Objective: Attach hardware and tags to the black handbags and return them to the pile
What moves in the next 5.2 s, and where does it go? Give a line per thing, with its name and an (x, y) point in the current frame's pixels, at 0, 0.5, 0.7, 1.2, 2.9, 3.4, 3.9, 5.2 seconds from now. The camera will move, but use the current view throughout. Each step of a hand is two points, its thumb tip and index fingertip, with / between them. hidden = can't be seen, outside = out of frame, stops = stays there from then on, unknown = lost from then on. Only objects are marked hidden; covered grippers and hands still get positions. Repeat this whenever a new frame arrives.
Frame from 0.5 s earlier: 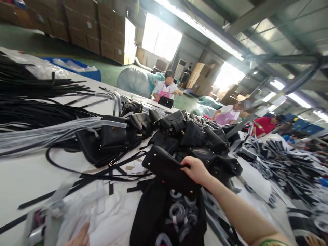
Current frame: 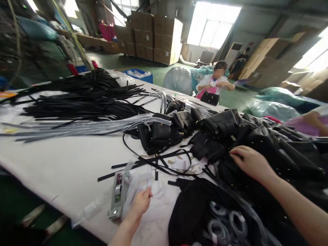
black handbag with gold clasp: (241, 176) (250, 181) (255, 183) (267, 188) stops
black handbag with gold clasp: (161, 130) (158, 130) (169, 154) (212, 226) (236, 244) (220, 229) (214, 217) (207, 203)
left hand: (152, 185)/(151, 197) (149, 188)/(149, 201) (152, 183)/(151, 193) (189, 215)/(189, 214) (186, 231)/(183, 223) (185, 218)/(183, 220) (177, 196)/(175, 205) (200, 212)/(201, 211)
right hand: (233, 155)/(231, 153) (163, 131)/(163, 131) (172, 144)/(171, 143) (212, 212)/(208, 210) (237, 199)/(232, 197) (231, 194)/(227, 195) (213, 225)/(208, 221) (203, 212)/(200, 219)

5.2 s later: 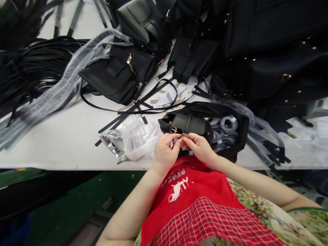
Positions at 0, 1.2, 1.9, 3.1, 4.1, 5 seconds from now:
black handbag with gold clasp: (186, 130) (190, 126) (192, 127) (187, 133) (187, 133) (185, 135)
left hand: (180, 140)/(182, 138) (187, 148)/(187, 151) (187, 131)/(188, 133) (166, 158)/(162, 162) (185, 153)/(184, 154) (182, 158)/(183, 161)
right hand: (183, 139)/(182, 143) (189, 138)/(185, 137) (190, 141)/(188, 142) (191, 130)/(185, 133) (191, 132)/(188, 136) (190, 136)/(186, 141)

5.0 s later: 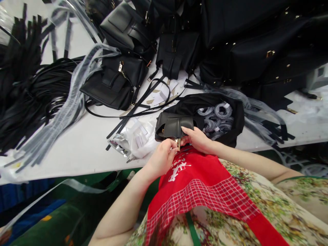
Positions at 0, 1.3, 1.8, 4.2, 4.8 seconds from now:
black handbag with gold clasp: (177, 128) (176, 126) (175, 118) (169, 129) (172, 126)
left hand: (175, 148)/(177, 150) (163, 144)/(160, 140) (171, 132)/(174, 130) unknown
right hand: (181, 128)/(179, 133) (180, 133)/(177, 135) (181, 92)/(176, 92) (157, 128)/(157, 125) (162, 122)/(161, 122)

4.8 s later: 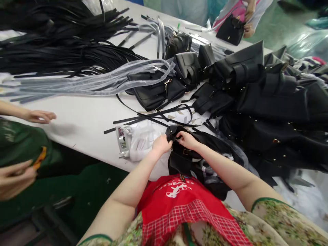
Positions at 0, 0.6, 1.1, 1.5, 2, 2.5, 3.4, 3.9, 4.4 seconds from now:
left hand: (171, 140)/(167, 140) (168, 140)/(167, 139) (165, 137)/(162, 137) (167, 133)/(165, 136) (167, 132)/(165, 136) (170, 137)/(170, 142) unknown
right hand: (177, 141)/(176, 140) (171, 139)/(170, 137) (173, 138)/(176, 140) (171, 136)/(172, 138) (174, 135)/(178, 140) (171, 140)/(170, 139) unknown

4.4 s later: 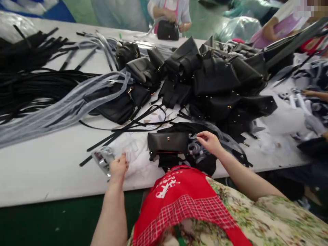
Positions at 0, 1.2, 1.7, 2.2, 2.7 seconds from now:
black handbag with gold clasp: (168, 146) (164, 119) (195, 96) (253, 54) (253, 54)
right hand: (197, 138)/(196, 137) (179, 113)/(176, 114) unknown

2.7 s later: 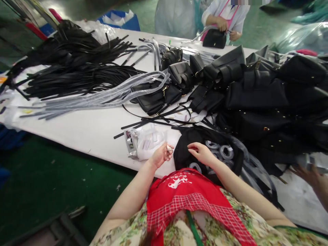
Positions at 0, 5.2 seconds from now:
left hand: (169, 142)/(173, 148) (147, 151)/(150, 151)
right hand: (190, 150)/(188, 148) (181, 181)/(181, 166)

